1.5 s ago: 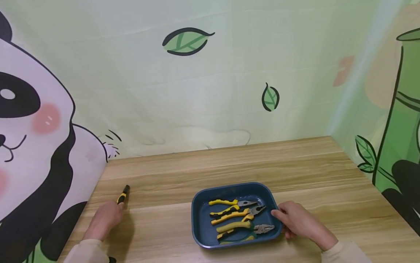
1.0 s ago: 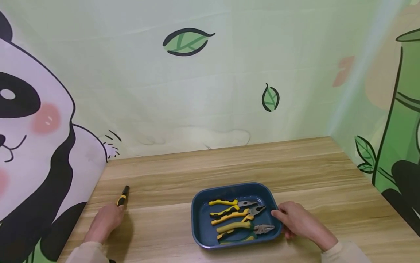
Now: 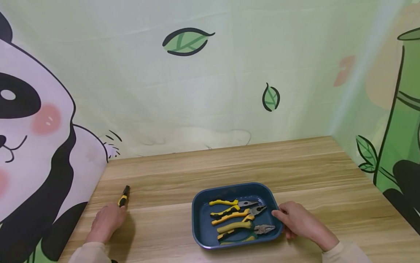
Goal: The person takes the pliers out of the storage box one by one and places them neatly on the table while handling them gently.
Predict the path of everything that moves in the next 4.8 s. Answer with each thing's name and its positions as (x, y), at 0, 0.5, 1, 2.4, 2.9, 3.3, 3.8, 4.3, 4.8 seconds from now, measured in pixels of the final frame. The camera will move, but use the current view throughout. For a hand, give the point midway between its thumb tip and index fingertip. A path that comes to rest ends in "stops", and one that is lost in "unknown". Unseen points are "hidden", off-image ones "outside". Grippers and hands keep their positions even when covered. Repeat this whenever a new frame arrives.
left hand: (125, 205) (128, 207) (133, 209) (134, 210) (130, 206) (129, 198) (128, 184) (124, 175) (119, 165)

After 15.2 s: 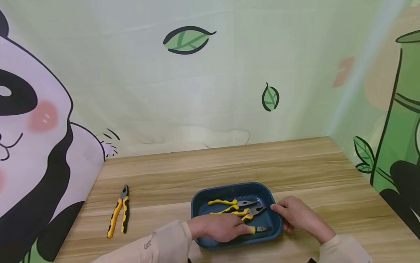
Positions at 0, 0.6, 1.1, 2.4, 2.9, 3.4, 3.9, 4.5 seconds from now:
green and yellow combination pliers: (243, 232) (240, 218) (236, 208) (229, 175) (228, 162) (227, 158) (229, 156) (226, 158)
left hand: (241, 225) (236, 212) (232, 203) (228, 171) (225, 160) (227, 156) stops

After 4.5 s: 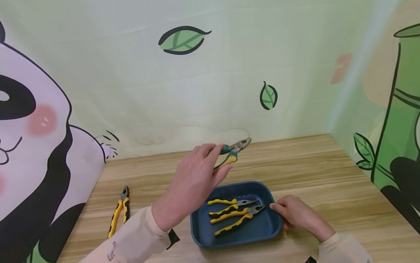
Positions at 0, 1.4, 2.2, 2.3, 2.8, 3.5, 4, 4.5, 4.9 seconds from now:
green and yellow combination pliers: (222, 158) (198, 159) (173, 158) (171, 159) (158, 161) (145, 162) (133, 163) (124, 165) (120, 166)
left hand: (224, 155) (200, 156) (176, 156) (174, 156) (162, 158) (150, 160) (138, 160) (131, 162) (126, 162)

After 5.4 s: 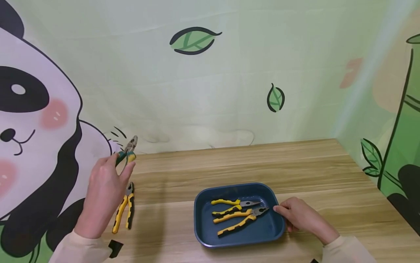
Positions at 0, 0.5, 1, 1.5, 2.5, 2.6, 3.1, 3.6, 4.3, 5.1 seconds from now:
green and yellow combination pliers: (125, 159) (126, 159) (131, 164) (135, 168) (142, 178) (143, 179) (147, 181) (149, 186) (149, 190) (150, 192)
left hand: (130, 156) (131, 157) (138, 162) (140, 165) (149, 177) (149, 178) (152, 182) (154, 186) (155, 191) (157, 192)

